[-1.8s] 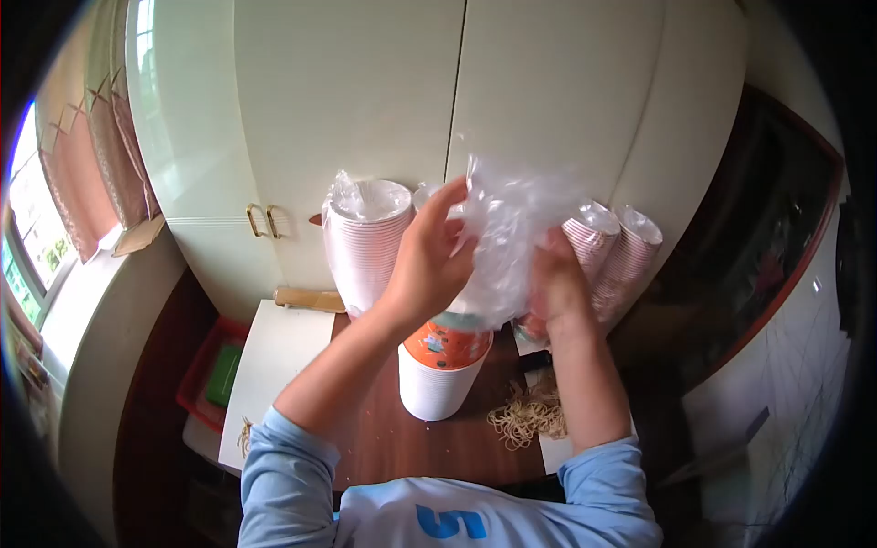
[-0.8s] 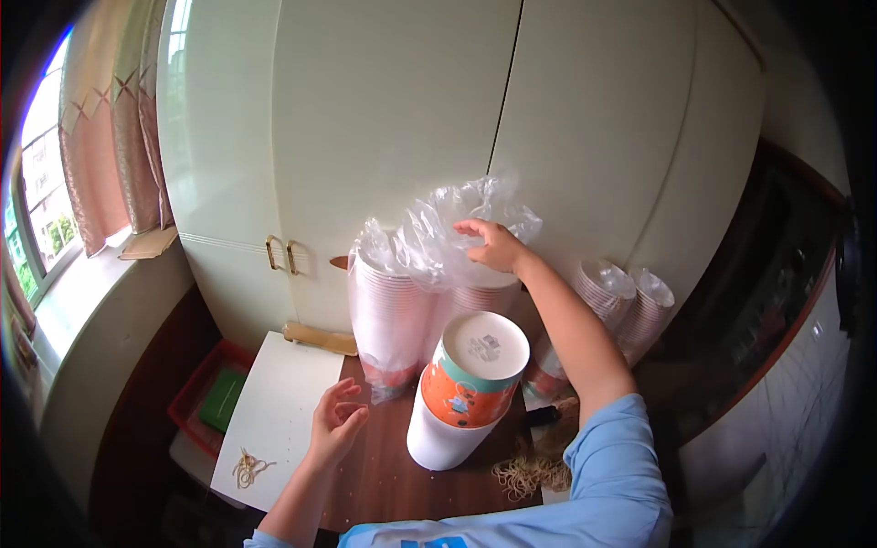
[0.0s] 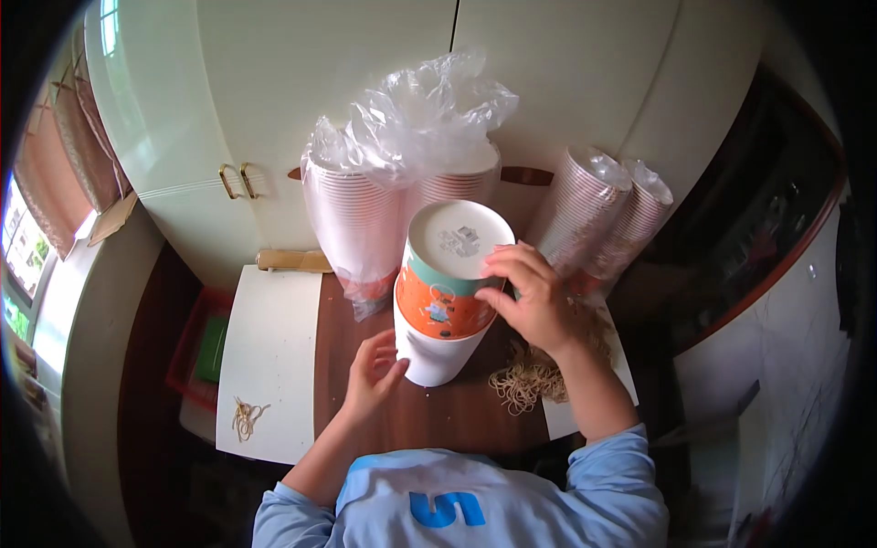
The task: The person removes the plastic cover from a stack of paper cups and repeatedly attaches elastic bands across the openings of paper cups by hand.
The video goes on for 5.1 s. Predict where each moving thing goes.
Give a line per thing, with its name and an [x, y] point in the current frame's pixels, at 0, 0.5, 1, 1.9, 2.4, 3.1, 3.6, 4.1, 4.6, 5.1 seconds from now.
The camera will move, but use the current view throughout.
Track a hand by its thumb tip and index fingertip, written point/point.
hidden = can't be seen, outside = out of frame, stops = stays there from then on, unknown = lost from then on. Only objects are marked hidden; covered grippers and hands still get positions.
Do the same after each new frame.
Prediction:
orange and teal paper cup: [452, 269] [533, 199] [535, 377] [396, 393] [412, 393] stops
beige elastic string: hidden hidden hidden hidden [504, 366] [559, 330] [526, 359] [495, 403] [496, 391] [475, 415]
left hand: [410, 365]/[389, 331] [473, 328]/[406, 285] [456, 321]/[423, 284] [356, 390]/[350, 378] [363, 402]/[360, 389] [420, 382]/[424, 368] [491, 360]/[494, 323] [484, 413]/[488, 388] [456, 422]/[459, 409] [441, 425]/[447, 430]
right hand: [483, 292]/[491, 273] [617, 244]/[639, 230] [541, 359]/[528, 353] [514, 381]/[519, 377] [513, 360]/[515, 361] [569, 315]/[570, 316] [551, 355]/[550, 354] [514, 399]/[510, 401] [511, 404]/[511, 407] [503, 410]/[503, 414]

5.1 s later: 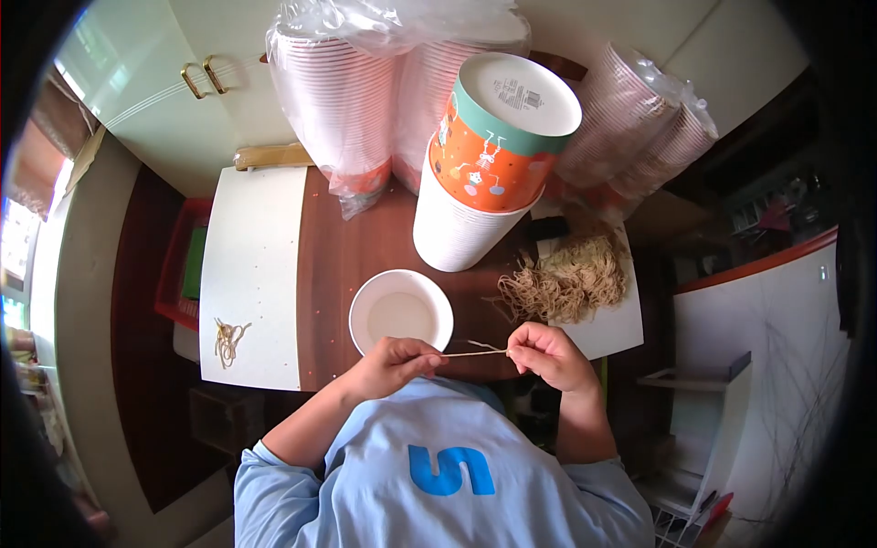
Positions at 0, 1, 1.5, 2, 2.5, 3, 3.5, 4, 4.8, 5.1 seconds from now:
orange and teal paper cup: [400, 316] [400, 316] [400, 316] [400, 316] [400, 316] [429, 318] [432, 319] [432, 319] [436, 313] [435, 302]
beige elastic string: [477, 352] [433, 358] [437, 360] [439, 363] [448, 344] [468, 335] [464, 327] [461, 324] [424, 324] [409, 324]
left hand: [435, 361]/[442, 365] [414, 347]/[428, 360] [427, 362]/[429, 368] [430, 364]/[432, 366] [413, 313]/[415, 303] [388, 322]/[384, 311] [377, 311]/[383, 308] [377, 311]/[382, 306] [379, 312]/[382, 310] [373, 327]/[383, 328]
right hand: [511, 350]/[511, 355] [439, 358]/[438, 351] [440, 361]/[440, 355] [444, 367]/[445, 362] [444, 346]/[445, 344] [451, 332]/[453, 331] [400, 309]/[403, 310] [398, 309]/[400, 311] [396, 309]/[398, 299] [426, 350]/[425, 341]

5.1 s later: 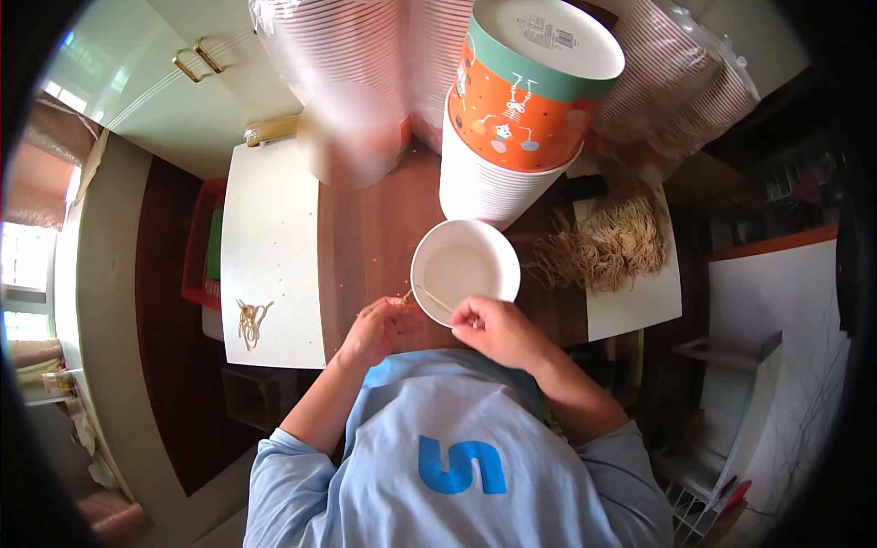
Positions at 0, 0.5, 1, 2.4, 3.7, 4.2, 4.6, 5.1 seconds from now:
orange and teal paper cup: [465, 273] [471, 270] [468, 270] [441, 269] [426, 268] [417, 271] stops
beige elastic string: [436, 299] [432, 317] [434, 322] [437, 337] [428, 329] stops
left hand: [398, 302]/[408, 303] [430, 331]/[429, 332] [437, 343]/[439, 340] [423, 330]/[425, 334] [422, 335]/[422, 343] [422, 339]/[422, 345] [419, 339]/[415, 337] [422, 345]/[418, 335]
right hand: [454, 328]/[454, 318] [442, 344]/[440, 342] [440, 342]/[448, 336] [448, 349]/[449, 345] [433, 335]/[429, 328] [430, 332]/[421, 333] stops

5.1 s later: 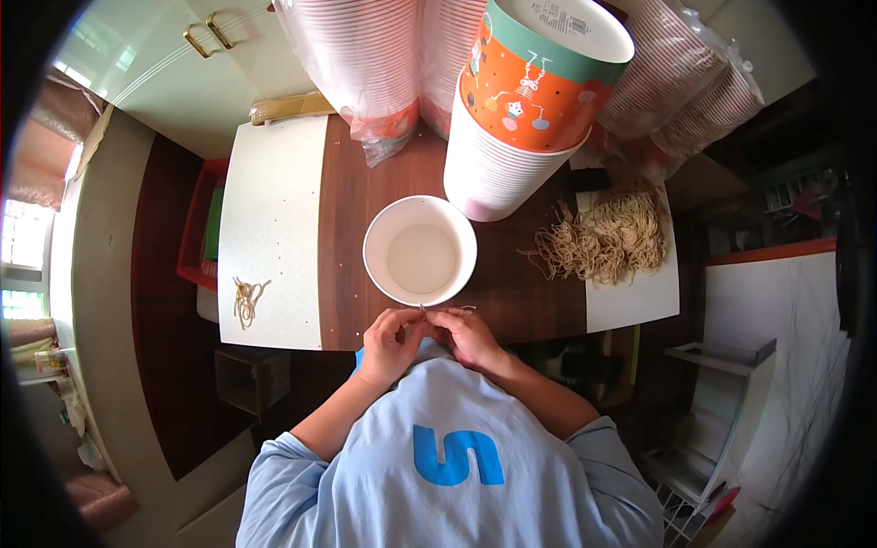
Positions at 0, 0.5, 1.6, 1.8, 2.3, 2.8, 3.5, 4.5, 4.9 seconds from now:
orange and teal paper cup: [419, 251] [419, 251] [410, 255] [407, 256] [404, 259] [408, 271] [461, 288] stops
beige elastic string: [425, 310] [424, 309] [422, 314] [425, 318] [423, 322] [432, 338] [396, 319] [427, 325] [491, 300]
left hand: [421, 325]/[418, 314] [416, 323]/[417, 317] [409, 314]/[410, 321] [410, 316]/[412, 326] [408, 336]/[415, 340] [417, 362]/[420, 367] [349, 326]/[352, 331] [413, 320]/[414, 337] [411, 300]/[422, 318]
right hand: [432, 311]/[425, 317] [431, 313]/[424, 318] [435, 304]/[438, 300] [438, 303]/[445, 300] [445, 319]/[448, 308] [434, 330]/[431, 325] [502, 319]/[488, 280] [428, 329]/[417, 279] [424, 314]/[419, 303]

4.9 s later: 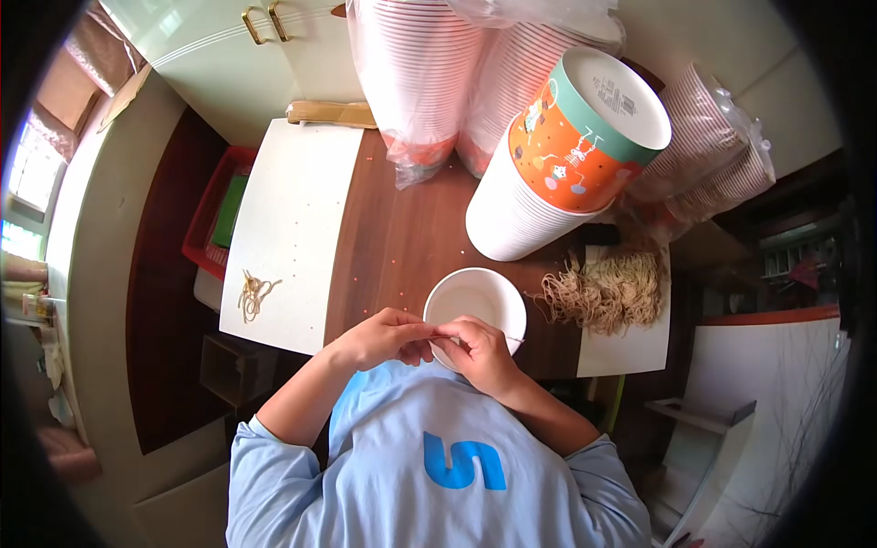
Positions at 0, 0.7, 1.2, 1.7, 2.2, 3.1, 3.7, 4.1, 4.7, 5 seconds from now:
orange and teal paper cup: [474, 316] [474, 316] [474, 316] [474, 316] [474, 316] [476, 297] [466, 303] [460, 309] [460, 304] [456, 283]
beige elastic string: [504, 337] [508, 337] [515, 341] [515, 339] [497, 339] [454, 337] [453, 330] [471, 293] [453, 318] [451, 291]
left hand: [430, 326]/[437, 345] [435, 345]/[434, 349] [411, 303]/[412, 299] [418, 303]/[420, 294] [422, 306]/[426, 300] [439, 332]/[443, 328] [427, 334]/[430, 337] [421, 354]/[419, 349] [414, 348]/[409, 346] [433, 342]/[427, 338]
right hand: [441, 341]/[439, 331] [447, 348]/[449, 341] [448, 304]/[451, 306] [443, 301]/[447, 302] [436, 303]/[438, 300] [464, 342]/[469, 339] [455, 338]/[454, 330] [436, 344]/[438, 339] [430, 362]/[431, 360] [452, 350]/[452, 347]

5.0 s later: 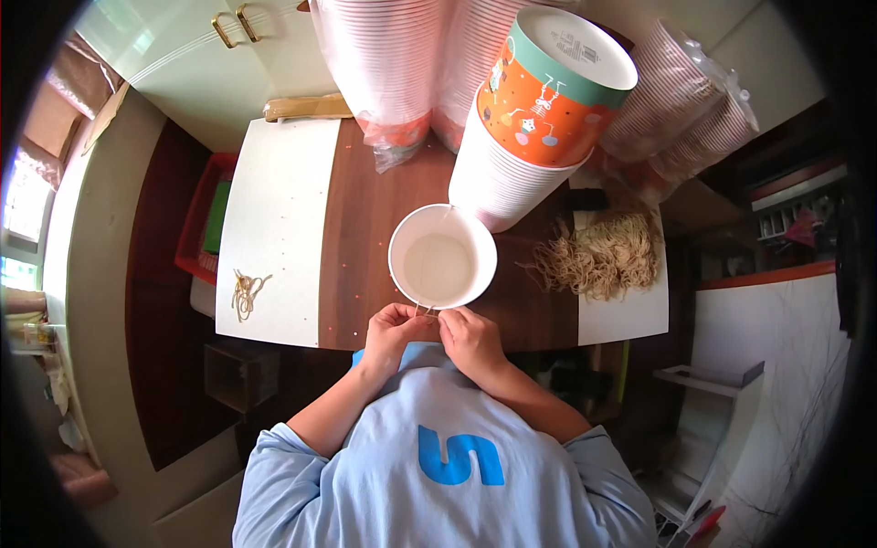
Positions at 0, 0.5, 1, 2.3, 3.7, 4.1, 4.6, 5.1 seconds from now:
orange and teal paper cup: [443, 256] [435, 258] [435, 257] [426, 258] [411, 299] [358, 278] [361, 222] [363, 197]
beige elastic string: [437, 263] [424, 263] [434, 262] [416, 263] [440, 291] [403, 291] [370, 290] [373, 271]
left hand: [424, 316]/[418, 314] [425, 319]/[420, 318] [423, 323]/[422, 313] [420, 318]/[422, 321] [449, 361]/[465, 348] [302, 296]/[294, 263] [359, 255]/[318, 212] [361, 237]/[323, 198]
right hand: [444, 322]/[444, 319] [434, 319]/[425, 315] [437, 312]/[426, 313] [437, 311]/[440, 306] [435, 250]/[438, 239] [431, 281]/[417, 250] [416, 247]/[402, 209] [462, 229]/[459, 210]

